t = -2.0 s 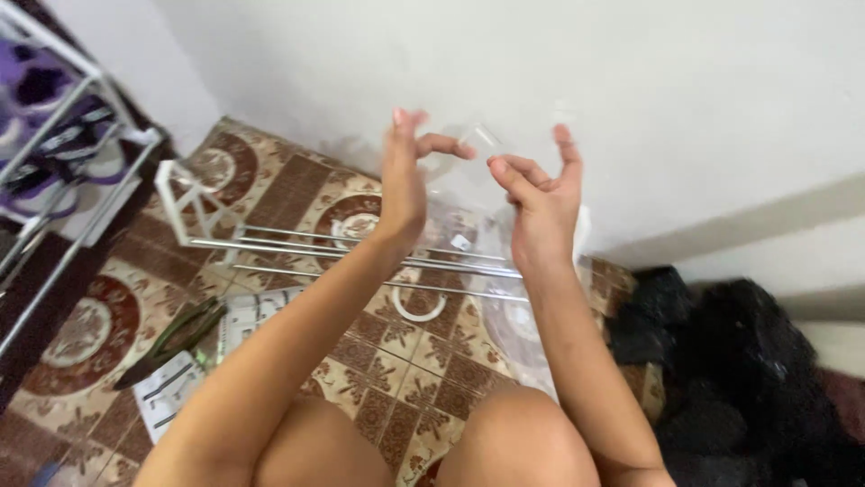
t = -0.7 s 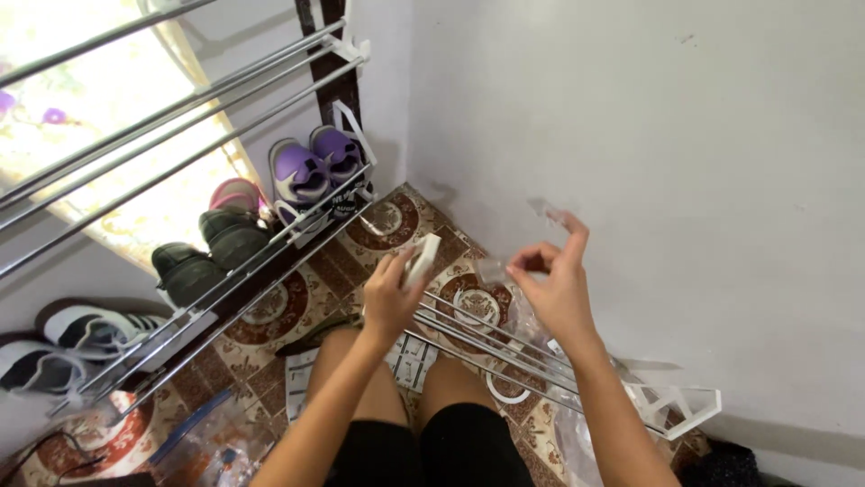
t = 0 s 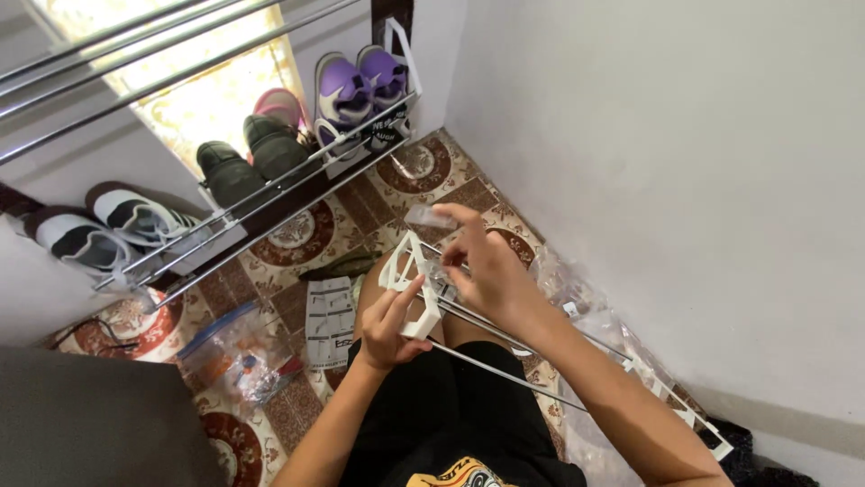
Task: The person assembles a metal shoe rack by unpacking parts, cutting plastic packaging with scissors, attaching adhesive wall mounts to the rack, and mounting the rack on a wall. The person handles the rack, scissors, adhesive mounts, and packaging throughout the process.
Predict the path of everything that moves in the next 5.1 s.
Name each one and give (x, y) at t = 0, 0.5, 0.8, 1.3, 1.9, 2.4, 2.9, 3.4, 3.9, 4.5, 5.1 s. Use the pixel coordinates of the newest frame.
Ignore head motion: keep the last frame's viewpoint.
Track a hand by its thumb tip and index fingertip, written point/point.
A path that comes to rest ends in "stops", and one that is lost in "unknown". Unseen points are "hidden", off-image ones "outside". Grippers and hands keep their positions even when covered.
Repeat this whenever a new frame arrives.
metal rod shoe rack with white ends: (541, 354) (539, 356) (540, 357) (544, 356) (544, 353) (548, 353) (540, 336) (530, 311) (524, 329) (522, 323) (518, 310)
clear adhesive wall mount: (434, 271) (427, 278) (432, 278) (436, 275) (442, 277) (442, 279) (459, 235) (510, 110) (500, 127) (451, 162) (431, 163)
clear adhesive wall mount: (430, 216) (417, 241) (422, 243) (436, 237) (453, 230) (452, 230) (466, 183) (536, 40) (524, 59) (465, 94) (427, 108)
left hand: (434, 342)/(416, 274) (426, 337)/(401, 258) (431, 333)/(411, 258) (435, 330)/(413, 256) (438, 327)/(415, 253) (442, 323)/(411, 248) (457, 271)/(424, 212) (501, 117)/(473, 102) (499, 127)/(485, 126) (467, 177)/(437, 153) (439, 203)/(433, 158)
right hand: (446, 269)/(443, 208) (440, 293)/(433, 235) (449, 290)/(437, 235) (453, 283)/(450, 228) (457, 280)/(466, 224) (456, 276)/(466, 225) (469, 232)/(473, 183) (522, 117)/(540, 42) (514, 120)/(530, 59) (451, 155)/(471, 93) (430, 165)/(433, 105)

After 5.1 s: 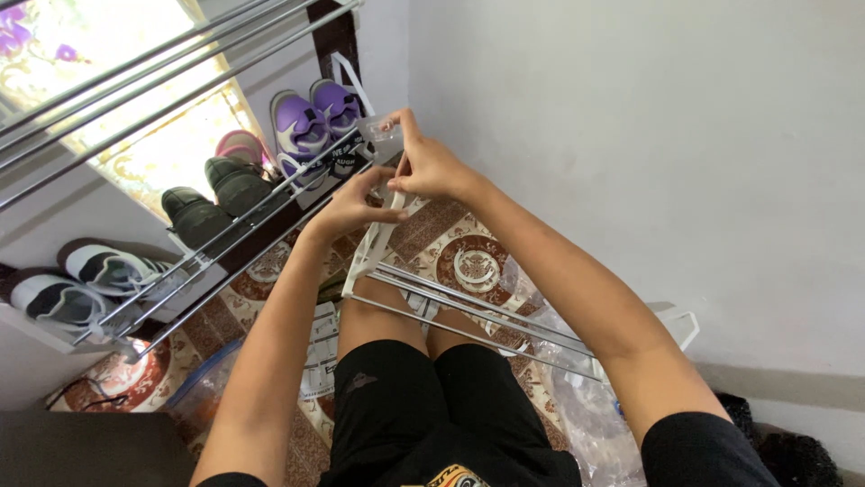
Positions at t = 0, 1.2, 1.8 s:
clear adhesive wall mount: (381, 131) (386, 138) (407, 132)
left hand: (405, 220)/(398, 178) (399, 234)/(394, 188) (394, 232)/(386, 193)
right hand: (393, 185)/(387, 128) (393, 189)/(397, 135) (405, 183)/(416, 128)

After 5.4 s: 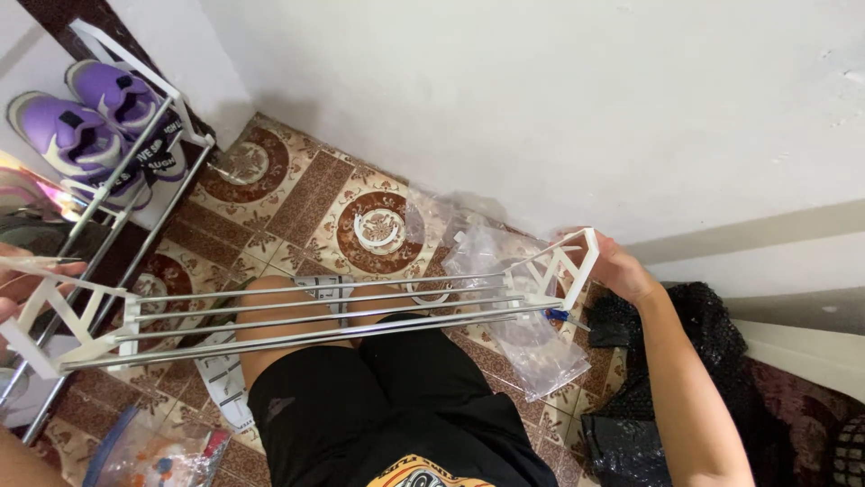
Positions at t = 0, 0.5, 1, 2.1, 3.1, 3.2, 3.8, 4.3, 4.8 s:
metal rod shoe rack with white ends: (331, 311) (331, 313) (330, 316) (327, 314) (318, 317) (308, 319) (127, 297) outside outside
clear adhesive wall mount: hidden hidden hidden (30, 265) outside outside outside hidden hidden
clear adhesive wall mount: (562, 237) (559, 234) (562, 239) (562, 236) (544, 197) (537, 189) outside outside outside
right hand: (608, 238)/(561, 234) (595, 239)/(563, 230) (596, 238)/(562, 235) (586, 232)/(571, 219) (555, 229)/(559, 186) (547, 217)/(554, 178) (434, 8)/outside outside outside

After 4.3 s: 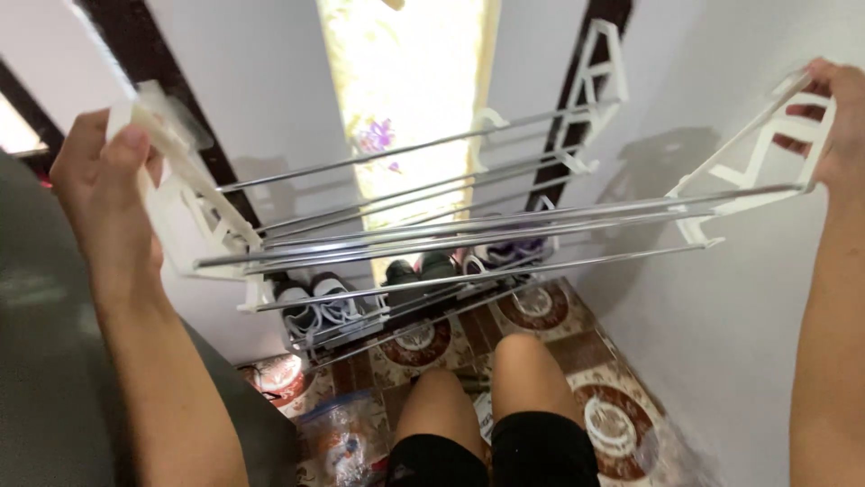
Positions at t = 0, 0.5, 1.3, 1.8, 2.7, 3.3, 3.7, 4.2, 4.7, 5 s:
metal rod shoe rack with white ends: (480, 233) (432, 122) (434, 82) (470, 140) (486, 147) (475, 132) (463, 137) (451, 135) (457, 138) (476, 147)
clear adhesive wall mount: (176, 115) outside outside (147, 90) (195, 129) (189, 113) (181, 117) (174, 117) (164, 118) (163, 121)
clear adhesive wall mount: (787, 85) outside outside outside outside outside outside outside outside outside
left hand: (141, 143)/(146, 133) outside outside (113, 67)/(121, 84) (200, 148)/(159, 121) (195, 134)/(163, 110) (184, 139)/(151, 112) (175, 137)/(138, 107) (162, 142)/(126, 107) (160, 148)/(120, 106)
right hand: (818, 76)/(802, 89) outside outside outside outside outside outside outside outside outside

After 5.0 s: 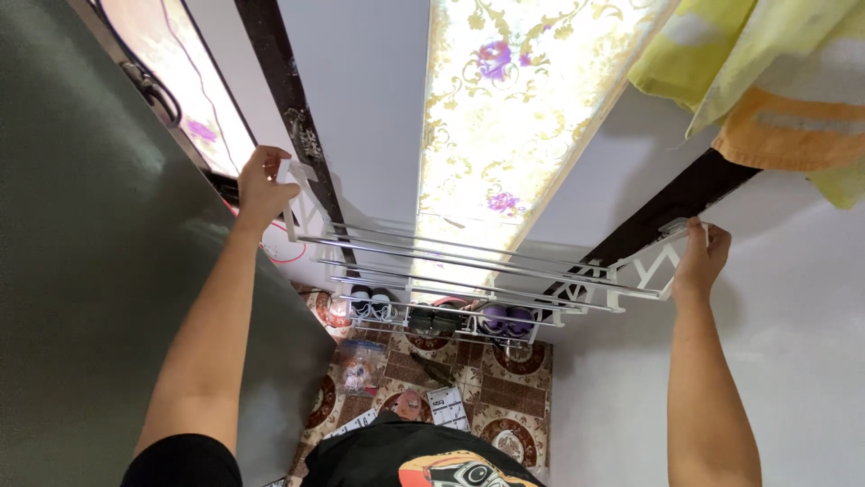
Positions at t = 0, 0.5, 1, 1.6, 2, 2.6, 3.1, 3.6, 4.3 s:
metal rod shoe rack with white ends: (476, 268) (469, 294) (475, 361) (504, 448) outside outside outside outside outside
clear adhesive wall mount: (304, 172) (295, 194) (301, 252) (344, 306) (413, 340) (590, 417) (723, 432) (823, 368) outside
clear adhesive wall mount: (673, 227) (691, 264) (699, 345) (737, 482) outside outside hidden hidden outside
left hand: (295, 186)/(286, 158) (289, 210)/(282, 180) (289, 270)/(278, 243) (331, 319)/(327, 272) (397, 349)/(404, 311) (578, 412)/(586, 393) (706, 431)/(717, 418) (809, 364)/(819, 354) (863, 325)/outside
right hand: (695, 220)/(699, 227) (705, 253)/(710, 261) (720, 340)/(720, 346) (761, 482)/outside outside outside outside outside outside

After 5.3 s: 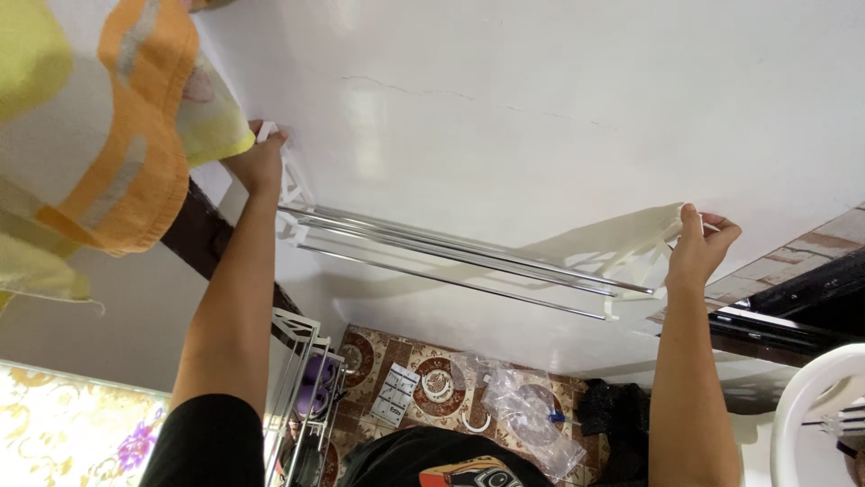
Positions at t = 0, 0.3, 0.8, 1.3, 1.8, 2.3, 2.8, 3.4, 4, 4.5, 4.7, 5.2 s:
clear adhesive wall mount: (672, 230) (672, 228) (674, 222) (671, 220) (672, 218) (673, 215) (675, 213) (674, 211) (674, 207) (691, 206) stops
left hand: (285, 133)/(263, 126) (284, 131)/(234, 124) (284, 133)/(248, 123) (289, 133)/(261, 126) (285, 133)/(248, 127) (282, 133)/(247, 128) (281, 131)/(253, 128) (277, 133)/(253, 132) (282, 131)/(253, 129) (280, 119)/(238, 116) (279, 118)/(238, 123) (282, 117)/(256, 116)
right hand: (688, 207)/(707, 217) (687, 205)/(707, 215) (663, 224)/(700, 215) (680, 213)/(700, 210) (683, 214)/(694, 210) (687, 211)/(694, 208) (691, 209)/(695, 207) (691, 206)/(695, 203) (664, 224)/(696, 200) (682, 218)/(714, 200) (683, 217)/(714, 202) (684, 214)/(712, 210)

